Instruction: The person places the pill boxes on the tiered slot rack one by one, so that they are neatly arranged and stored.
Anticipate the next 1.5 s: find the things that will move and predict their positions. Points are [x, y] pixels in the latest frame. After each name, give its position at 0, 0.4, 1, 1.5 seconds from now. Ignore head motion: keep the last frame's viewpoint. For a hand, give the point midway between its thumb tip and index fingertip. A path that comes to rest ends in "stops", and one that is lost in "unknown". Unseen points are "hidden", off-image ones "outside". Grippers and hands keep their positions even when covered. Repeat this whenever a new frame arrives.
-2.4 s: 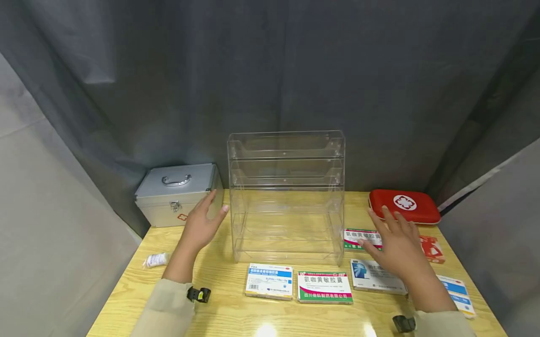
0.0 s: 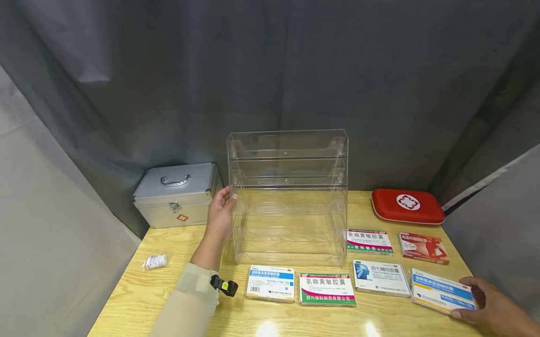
right hand: [460, 294] [463, 299] [477, 276] unknown

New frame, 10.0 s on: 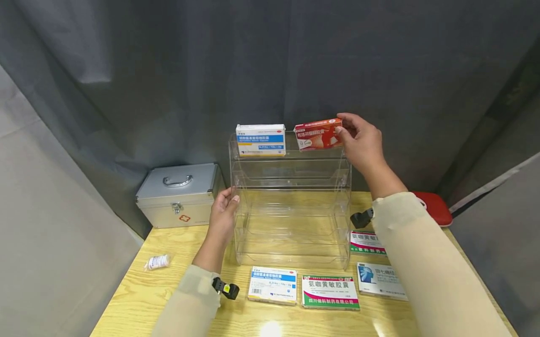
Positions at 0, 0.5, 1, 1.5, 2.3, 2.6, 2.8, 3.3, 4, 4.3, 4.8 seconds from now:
green, white and pink pill box: [366, 243] [366, 243] [366, 243] [366, 243] [366, 243] [376, 246] [375, 245] [383, 246] [403, 209] [379, 182] [309, 161]
right hand: [342, 122] [341, 131] [344, 130] [377, 180] [387, 241] [387, 244] [389, 243] [402, 243] [427, 210] [409, 181] [340, 154]

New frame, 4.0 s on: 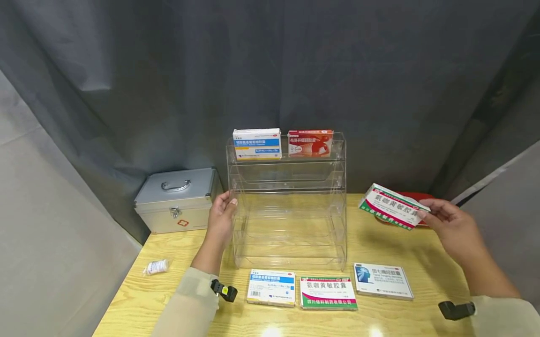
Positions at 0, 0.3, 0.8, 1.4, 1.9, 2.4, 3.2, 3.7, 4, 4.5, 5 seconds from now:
green, white and pink pill box: [394, 207] [370, 181] [304, 162] [279, 170] [262, 174] [258, 176] stops
white pill box with blue head picture: [383, 281] [383, 281] [383, 281] [383, 281] [383, 281] [383, 281] [383, 281] [383, 281] [392, 284] [390, 283] [395, 276]
right hand: [419, 209] [401, 180] [334, 155] [305, 162] [288, 167] [285, 169] [339, 214] [396, 266] [402, 276] [400, 277] [410, 269]

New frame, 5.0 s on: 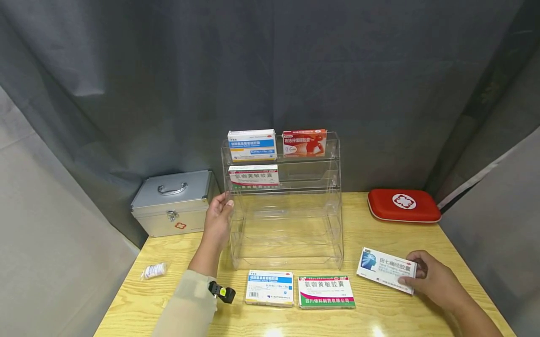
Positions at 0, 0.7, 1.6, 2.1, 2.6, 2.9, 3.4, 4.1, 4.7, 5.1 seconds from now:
white pill box with blue head picture: [386, 271] [390, 228] [311, 154] [305, 164] [304, 170] stops
right hand: [406, 265] [418, 224] [340, 144] [329, 151] [328, 161] [327, 164] [328, 166] [357, 251] [354, 280] [348, 286]

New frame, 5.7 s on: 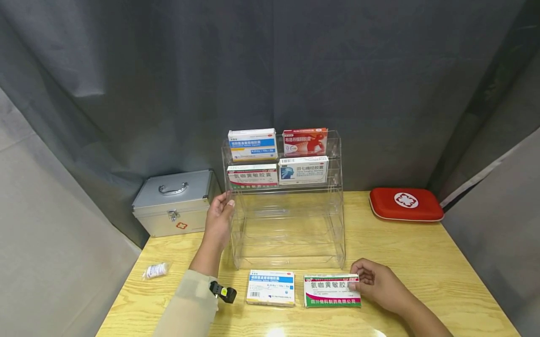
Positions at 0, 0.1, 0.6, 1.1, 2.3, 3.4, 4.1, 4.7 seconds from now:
green, white and pink pill box: [332, 290] [333, 285] [328, 249] [315, 203] [262, 199] [257, 201] stops
right hand: [355, 277] [357, 273] [357, 243] [348, 199] [290, 192] [296, 218] [295, 286] [294, 283]

